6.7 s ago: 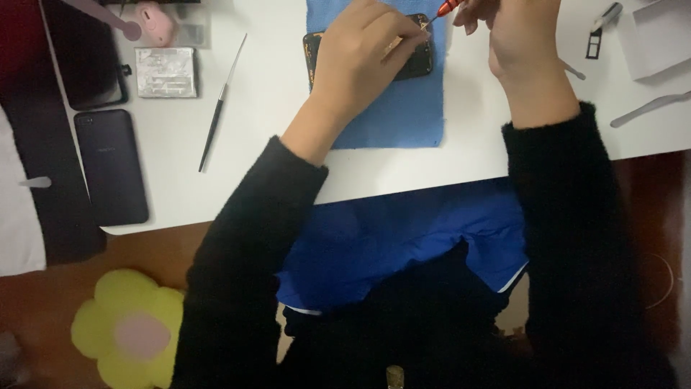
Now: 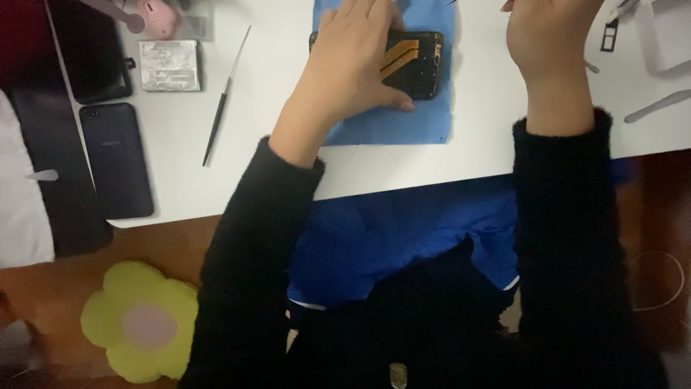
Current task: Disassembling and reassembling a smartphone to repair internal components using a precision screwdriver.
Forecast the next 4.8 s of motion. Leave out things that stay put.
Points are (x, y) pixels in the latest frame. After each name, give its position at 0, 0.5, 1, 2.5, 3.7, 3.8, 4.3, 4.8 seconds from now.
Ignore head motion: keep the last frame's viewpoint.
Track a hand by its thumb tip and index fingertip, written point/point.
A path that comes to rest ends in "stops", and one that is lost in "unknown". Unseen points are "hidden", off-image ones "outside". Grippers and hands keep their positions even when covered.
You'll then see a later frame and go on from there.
opened black smartphone with orange flex cable: (376, 63) (373, 58) (364, 51) (370, 59) stops
red precision screwdriver: hidden hidden hidden (473, 98) (491, 92) (490, 94) (508, 77) (454, 8)
small clear tube with white cap: hidden hidden hidden (355, 219) hidden hidden (412, 8) outside
left hand: (410, 108)/(395, 28) (405, 93)/(398, 15) (394, 98)/(381, 20) (405, 132)/(390, 84) (391, 38)/(417, 22) (402, 29)/(414, 16) (402, 5)/outside (395, 4)/outside

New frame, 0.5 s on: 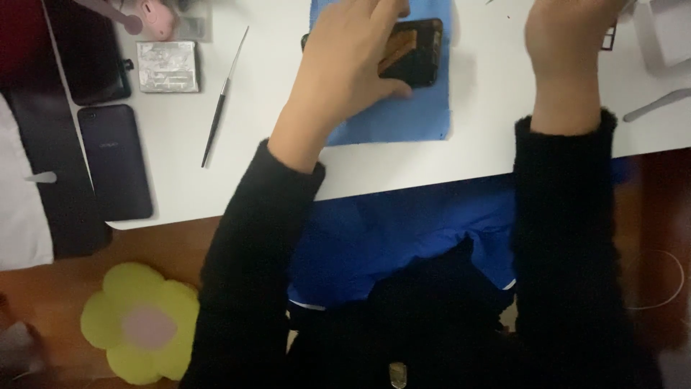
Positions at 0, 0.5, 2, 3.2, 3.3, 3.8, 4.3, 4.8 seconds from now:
red precision screwdriver: hidden hidden (473, 98) (492, 92) (490, 93) (508, 76) (454, 8) (457, 4)
small clear tube with white cap: hidden hidden (355, 219) hidden hidden (412, 7) outside outside
left hand: (405, 93)/(398, 15) (394, 97)/(380, 19) (405, 132)/(390, 84) (390, 38)/(416, 21) (402, 29)/(414, 16) (402, 5)/outside (395, 3)/outside outside

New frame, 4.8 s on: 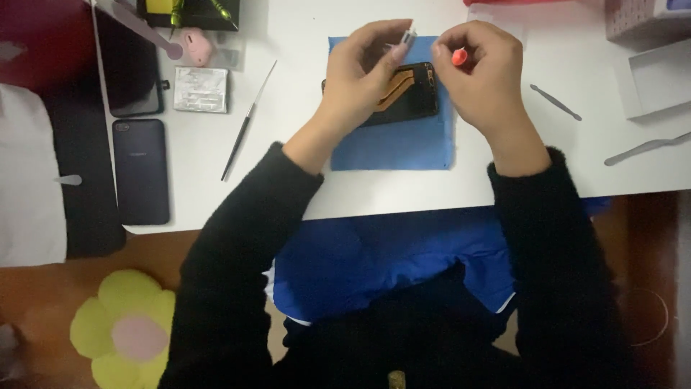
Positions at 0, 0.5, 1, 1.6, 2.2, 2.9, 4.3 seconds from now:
red precision screwdriver: (460, 57) (495, 42) (468, 34) (470, 36) (467, 40) (461, 44) (457, 54)
small clear tube with white cap: (407, 39) hidden hidden hidden hidden (393, 46) (393, 46)
left hand: (401, 48)/(409, 24) (384, 52)/(397, 42) (385, 56)/(397, 41) (401, 58)/(401, 41) (416, 61)/(409, 58) (416, 65)/(409, 60) (421, 67)/(416, 69)
right hand: (435, 45)/(436, 50) (471, 28)/(458, 35) (480, 13)/(457, 26) (490, 14)/(461, 26) (500, 20)/(471, 26) (487, 23)/(466, 23) (478, 38)/(457, 40)

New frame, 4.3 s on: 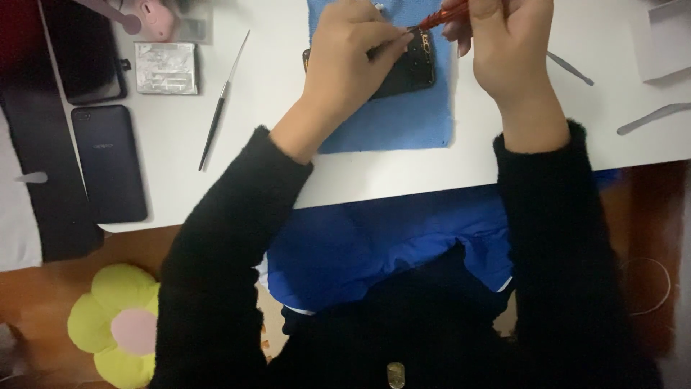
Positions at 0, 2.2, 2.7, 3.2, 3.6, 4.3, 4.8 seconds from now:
red precision screwdriver: (452, 13) hidden hidden outside outside (456, 8) (453, 12)
left hand: (411, 32)/(405, 34) (449, 32)/(448, 15) (464, 36)/(453, 15) (458, 22)/(456, 5) (463, 32)/(434, 25) (464, 46)/(460, 11) (463, 39)/(425, 29)

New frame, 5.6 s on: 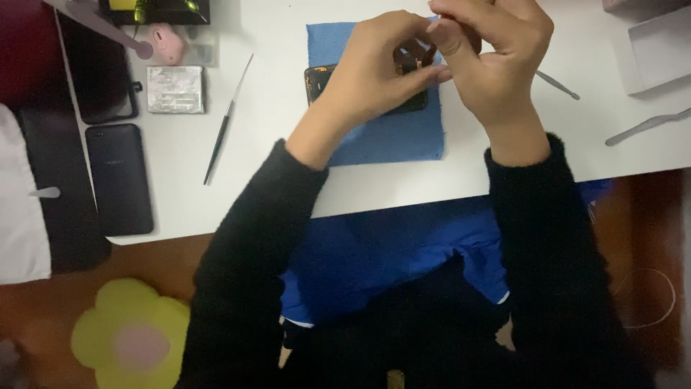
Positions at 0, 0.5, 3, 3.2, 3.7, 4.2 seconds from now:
opened black smartphone with orange flex cable: (366, 88) (366, 87) (384, 81) stops
red precision screwdriver: (441, 32) (444, 27) (489, 8) (477, 17) (468, 23) (467, 26)
left hand: (453, 73)/(440, 42) (435, 53)/(452, 16) (425, 65)/(422, 41) (433, 67)/(422, 50) (426, 56)/(422, 57) (426, 56)/(422, 59)
right hand: (434, 32)/(431, 9) (447, 28)/(432, 12) outside outside/(496, 2) outside outside

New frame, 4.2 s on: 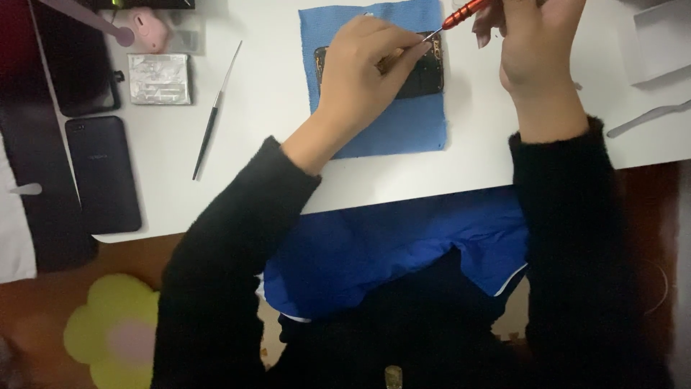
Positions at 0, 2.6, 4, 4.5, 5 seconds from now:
red precision screwdriver: (466, 12) (475, 15) hidden (459, 33) (476, 34)
left hand: (423, 44)/(420, 48) (431, 49)/(427, 51) (424, 50)/(418, 59) (419, 54)/(412, 63) (435, 65)/(421, 14)

